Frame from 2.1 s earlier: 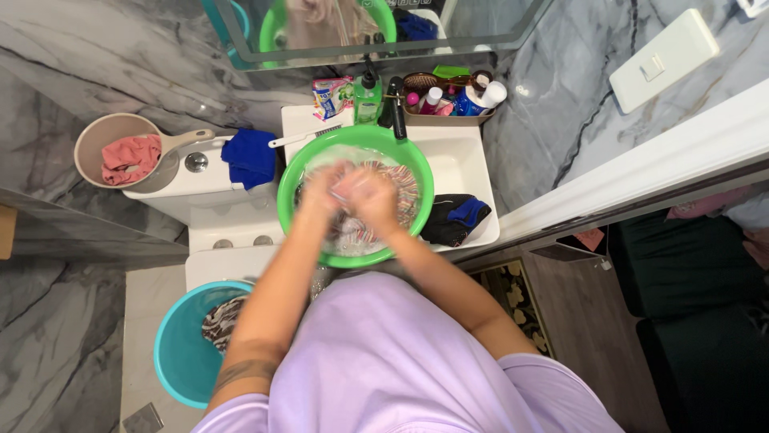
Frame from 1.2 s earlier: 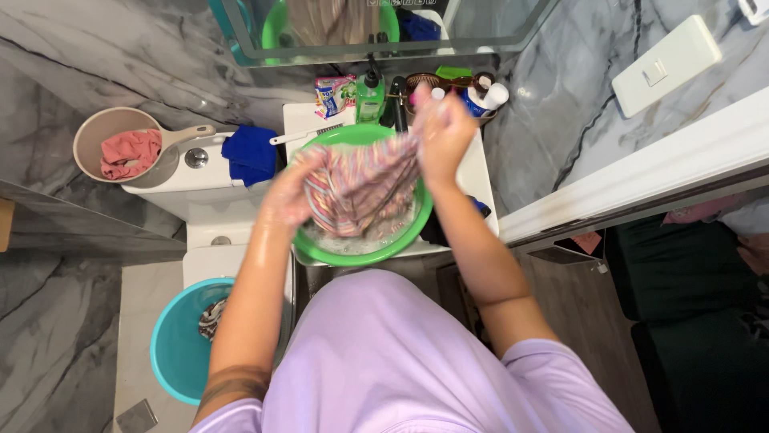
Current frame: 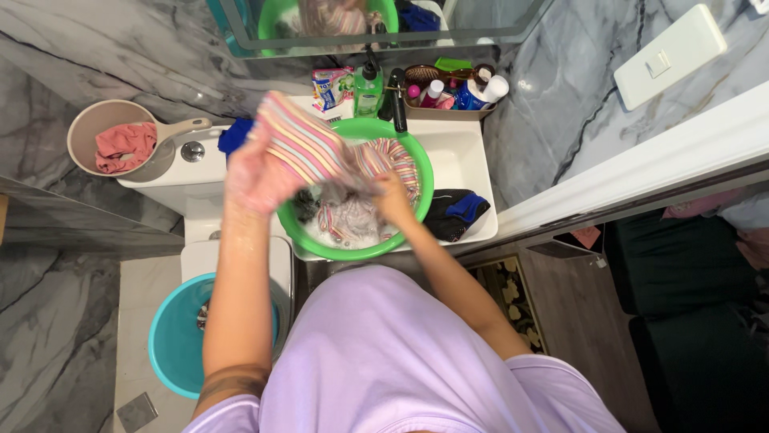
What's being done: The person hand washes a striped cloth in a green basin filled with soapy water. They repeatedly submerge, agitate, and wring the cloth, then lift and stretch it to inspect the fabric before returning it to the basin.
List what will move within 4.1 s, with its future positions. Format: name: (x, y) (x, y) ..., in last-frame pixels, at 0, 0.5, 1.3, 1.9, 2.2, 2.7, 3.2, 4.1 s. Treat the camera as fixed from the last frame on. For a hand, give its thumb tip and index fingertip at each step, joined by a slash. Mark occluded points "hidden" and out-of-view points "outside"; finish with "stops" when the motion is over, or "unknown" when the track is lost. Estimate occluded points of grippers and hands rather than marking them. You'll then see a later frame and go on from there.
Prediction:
pink multicolor striped cloth: (336, 171) (379, 182) (368, 178) (351, 188) (355, 195) (363, 196) (350, 185) (367, 184)
left hand: (259, 129)/(288, 117) (356, 163)/(367, 164) (305, 162)/(344, 167) (324, 155)/(333, 157) (355, 167)/(364, 169) (330, 162)/(354, 166) (347, 192)/(359, 185) (357, 173)/(364, 176)
right hand: (361, 195)/(368, 169) (350, 169)/(350, 162) (365, 183)/(367, 174) (360, 182)/(358, 171) (348, 176)/(353, 179) (396, 147)/(398, 158) (353, 191)/(366, 148) (339, 183)/(341, 181)

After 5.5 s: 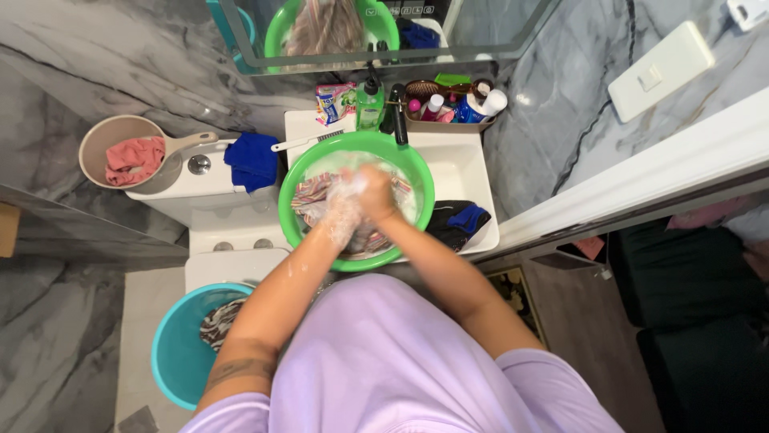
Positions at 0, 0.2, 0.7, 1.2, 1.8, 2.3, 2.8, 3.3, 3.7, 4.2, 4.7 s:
pink multicolor striped cloth: (351, 207) (352, 196) (368, 167) (357, 217) (361, 210) (356, 209) (360, 211) (360, 198) (358, 204) (360, 200) (341, 198)
left hand: (358, 174)/(363, 176) (368, 182)/(372, 184) (331, 118)/(348, 116) (350, 216)/(353, 208) (367, 184)/(369, 186) (374, 191)/(380, 192) (367, 209)/(371, 201) (359, 179)/(365, 178) (371, 190)/(377, 190) (321, 166)/(331, 167) (272, 165)/(280, 165)
right hand: (337, 176)/(351, 183) (339, 194)/(347, 201) (448, 94)/(413, 122) (363, 180)/(370, 167) (345, 199)/(344, 196) (366, 202)/(365, 205) (371, 201)/(390, 174) (352, 197)/(353, 191) (351, 192)/(356, 197) (351, 208)/(353, 200) (394, 176)/(390, 172)

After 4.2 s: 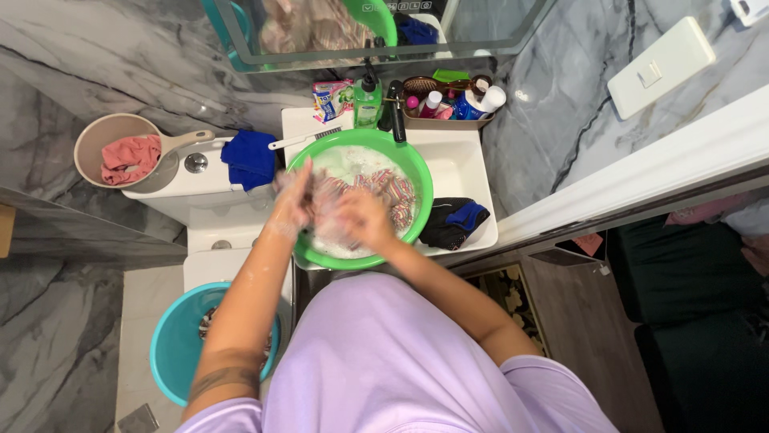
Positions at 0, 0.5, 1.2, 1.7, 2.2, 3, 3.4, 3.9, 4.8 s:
pink multicolor striped cloth: (358, 201) (339, 199) (357, 195) (358, 204) (313, 191) (314, 176) (317, 177) (315, 179) (292, 182)
left hand: (318, 167)/(329, 168) (269, 167)/(277, 166) (340, 186)/(322, 170) (346, 208)/(352, 196) (275, 159)/(286, 132) (225, 153)/(247, 130) (220, 150)/(239, 131) (238, 161)/(250, 135) (190, 171)/(204, 139)
right hand: (349, 210)/(351, 202) (392, 177)/(389, 172) (423, 120)/(430, 149) (366, 122)/(377, 124) (371, 202)/(375, 198) (417, 108)/(409, 119) (421, 100)/(436, 114) (402, 135)/(407, 140) (430, 138)/(426, 145)

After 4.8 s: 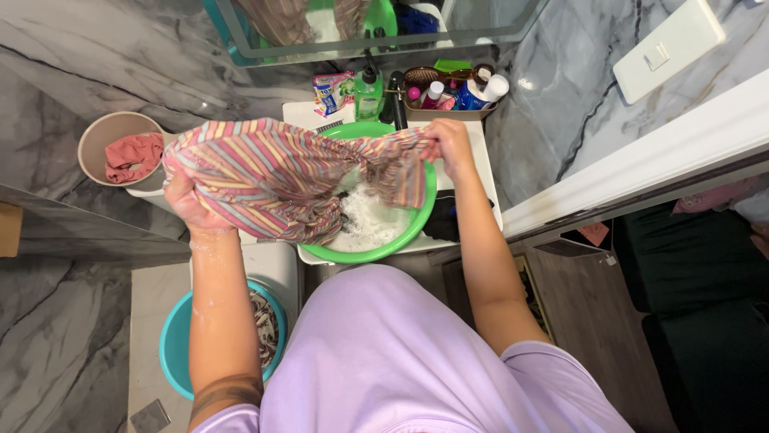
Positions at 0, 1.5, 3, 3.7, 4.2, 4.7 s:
pink multicolor striped cloth: (288, 176) (319, 186) (359, 203) (325, 214) (362, 203) (350, 192)
left hand: (184, 166)/(198, 134) (273, 158)/(291, 144) (330, 167)/(331, 162) (369, 182)/(375, 177) (294, 186)/(313, 191) (311, 178)/(321, 169)
right hand: (428, 129)/(424, 136) (377, 196)/(374, 180) (394, 169)/(385, 163) (359, 180)/(361, 185) (424, 96)/(426, 116) (348, 222)/(351, 184)

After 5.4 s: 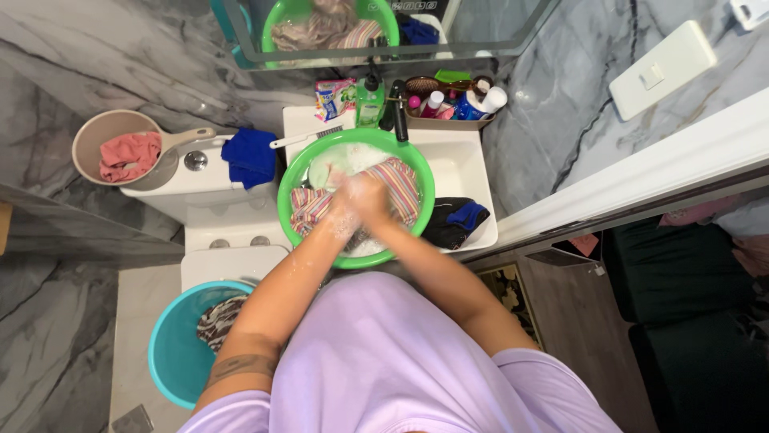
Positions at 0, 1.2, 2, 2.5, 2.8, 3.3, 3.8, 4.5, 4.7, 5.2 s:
pink multicolor striped cloth: (367, 195) (360, 198) (367, 192) (358, 192) (362, 203) (342, 181) (366, 205) (373, 154) (379, 171) (352, 191)
left hand: (372, 181)/(374, 179) (335, 158)/(349, 157) (374, 179)/(378, 182) (305, 141)/(332, 146) (368, 193)/(381, 202) (303, 144)/(315, 141) (375, 175)/(378, 176) (286, 144)/(317, 128) (362, 212)/(363, 185) (306, 146)/(312, 147)
right hand: (343, 183)/(347, 188) (365, 186)/(363, 177) (352, 175)/(364, 186) (401, 146)/(399, 162) (375, 152)/(374, 162) (386, 204)/(379, 174) (357, 177)/(364, 184) (472, 94)/(467, 116) (421, 104)/(424, 111) (381, 183)/(377, 162)

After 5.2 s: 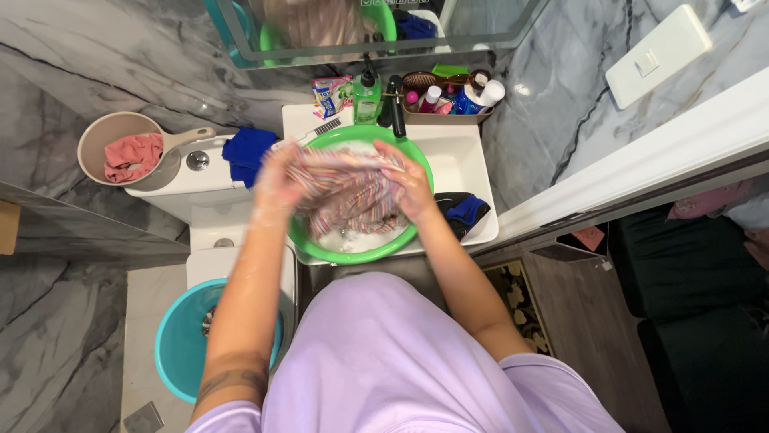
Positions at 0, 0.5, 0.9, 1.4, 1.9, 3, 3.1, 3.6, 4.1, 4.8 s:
pink multicolor striped cloth: (346, 190) (369, 196) (366, 203) (366, 186) (375, 193) (369, 195) (374, 190) (369, 188) (342, 196) (373, 192)
left hand: (299, 146)/(305, 147) (362, 174)/(368, 174) (351, 170)/(360, 173) (335, 172)/(338, 169) (360, 177)/(370, 178) (366, 180)/(373, 183) (365, 181)/(373, 185) (300, 159)/(321, 168) (299, 163)/(309, 161) (358, 180)/(366, 181)
right hand: (374, 181)/(370, 161) (348, 172)/(358, 183) (386, 151)/(392, 167) (344, 205)/(368, 164) (337, 186)/(341, 189) (349, 177)/(353, 185) (338, 189)/(343, 194) (342, 201)/(343, 183) (374, 187)/(369, 163) (327, 203)/(331, 206)

